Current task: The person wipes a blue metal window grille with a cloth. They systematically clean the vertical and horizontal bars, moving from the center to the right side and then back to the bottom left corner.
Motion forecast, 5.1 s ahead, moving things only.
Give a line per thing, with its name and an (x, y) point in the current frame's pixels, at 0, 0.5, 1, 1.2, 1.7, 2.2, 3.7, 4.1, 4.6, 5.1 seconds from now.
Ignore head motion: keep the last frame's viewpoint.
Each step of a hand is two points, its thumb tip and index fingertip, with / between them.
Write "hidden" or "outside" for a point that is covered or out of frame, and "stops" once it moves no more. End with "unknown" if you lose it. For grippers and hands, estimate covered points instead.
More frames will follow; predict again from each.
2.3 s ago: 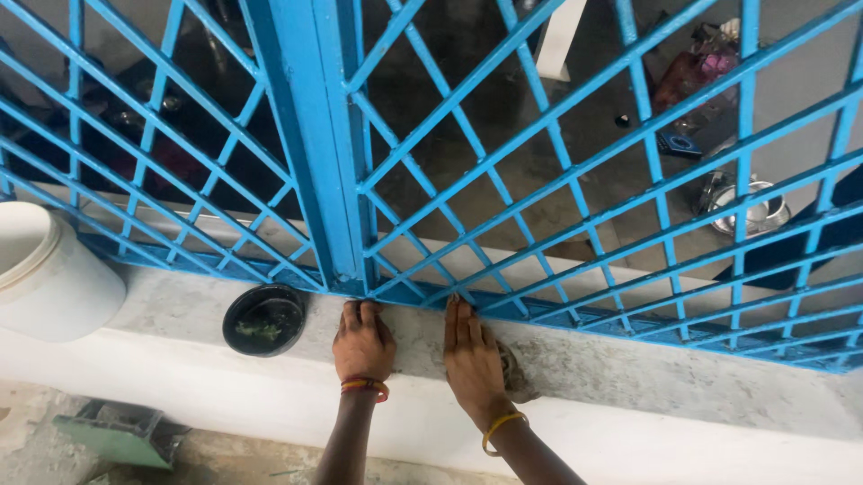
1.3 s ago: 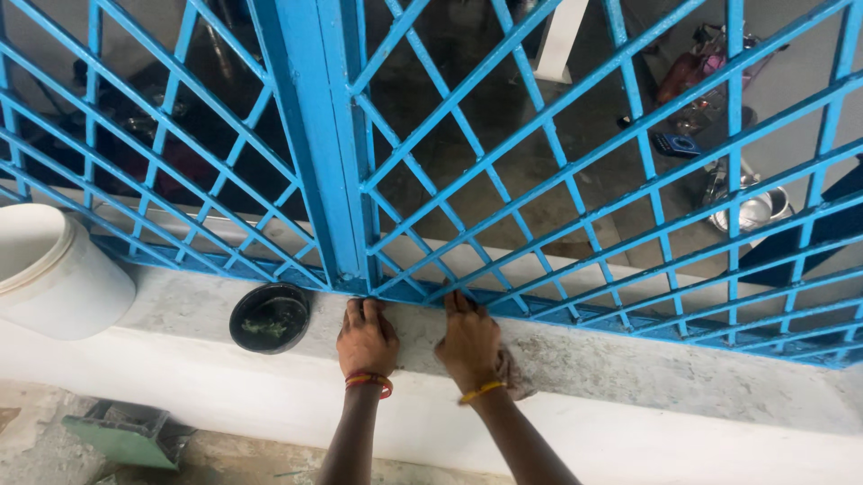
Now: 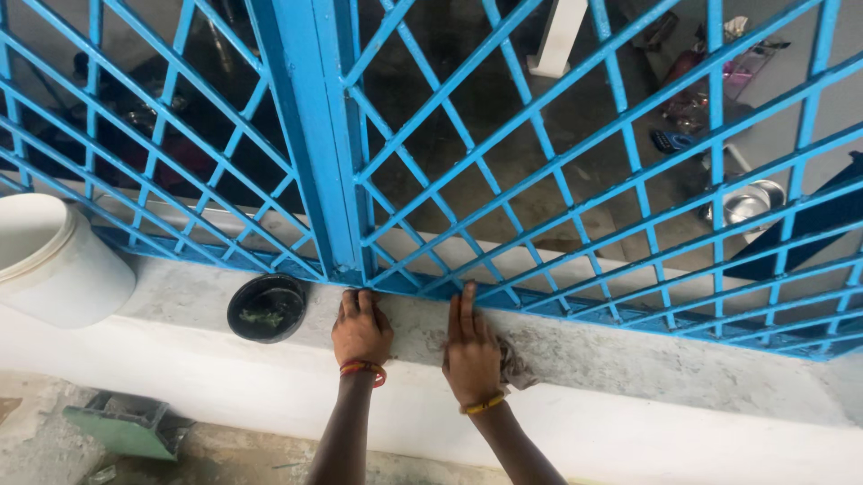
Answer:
grey-brown cleaning cloth: (504, 361) (469, 257) (568, 245) (520, 272) (429, 324) (409, 292) (512, 336) (507, 330) (512, 338) (488, 320)
left hand: (375, 312)/(373, 301) (377, 309)/(376, 299) (377, 309)/(373, 299) (372, 307)/(369, 299) (376, 307)/(372, 297) (375, 302)/(366, 297) (431, 329)/(441, 292) stops
right hand: (455, 340)/(460, 298) (474, 281)/(465, 245) (525, 276)/(529, 244) (491, 280)/(490, 245) (442, 328)/(417, 287) (412, 328)/(389, 298) (494, 362)/(497, 306) (490, 348)/(489, 293) (496, 355)/(511, 303) (484, 345)/(480, 297)

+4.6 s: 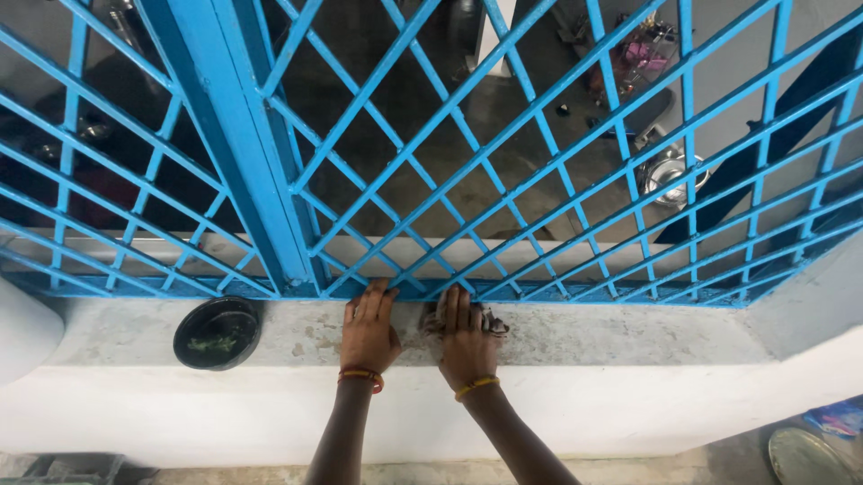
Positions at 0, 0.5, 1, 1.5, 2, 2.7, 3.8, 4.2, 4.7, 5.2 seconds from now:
grey-brown cleaning cloth: (464, 321) (437, 307) (423, 297) (428, 307) (431, 322) (427, 322) (443, 329) (481, 340) (481, 314) (473, 297)
left hand: (386, 325)/(394, 287) (383, 325)/(392, 285) (386, 318)/(387, 288) (386, 317)/(372, 286) (379, 312)/(370, 281) (379, 305)/(371, 276) (370, 324)/(368, 278) (384, 315)/(388, 282) (417, 303)/(384, 269) (408, 306)/(384, 271)
right hand: (451, 340)/(458, 288) (437, 330)/(427, 285) (411, 327)/(396, 286) (396, 318)/(400, 287) (399, 329)/(398, 287) (388, 346)/(381, 308) (447, 344)/(432, 296) (493, 341)/(502, 302) (450, 325)/(462, 304) (478, 332)/(472, 293)

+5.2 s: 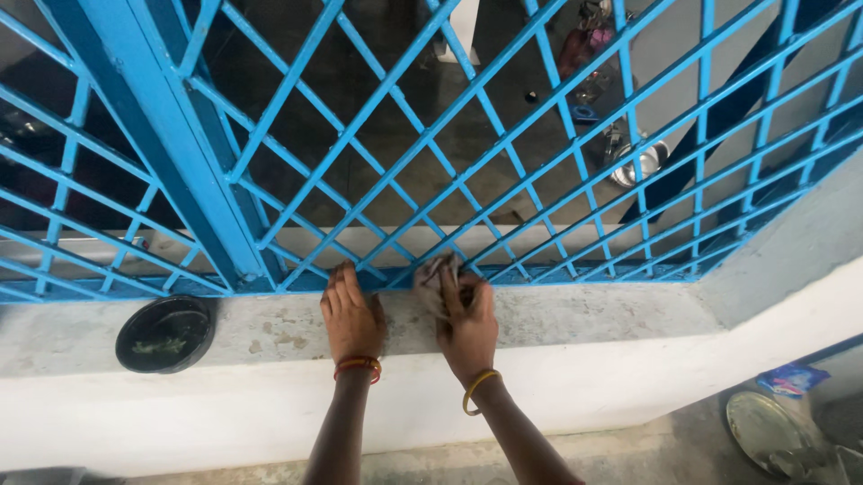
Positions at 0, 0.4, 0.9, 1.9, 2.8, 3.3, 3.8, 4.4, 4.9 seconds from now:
grey-brown cleaning cloth: (441, 286) (449, 308) (434, 301) (497, 247) (543, 236) (439, 268) (449, 237) (463, 162) (379, 293)
left hand: (374, 298)/(346, 263) (372, 296)/(353, 260) (365, 301)/(348, 262) (363, 300)/(347, 261) (377, 301)/(377, 260) (361, 304)/(364, 259) (354, 297)/(334, 261) (347, 299)/(322, 265) (355, 302)/(325, 268)
right hand: (448, 322)/(440, 282) (435, 329)/(430, 290) (420, 315)/(417, 283) (488, 276)/(474, 235) (532, 250)/(529, 205) (464, 277)/(440, 252) (427, 265)/(427, 241) (440, 218)/(452, 177) (408, 304)/(379, 283)

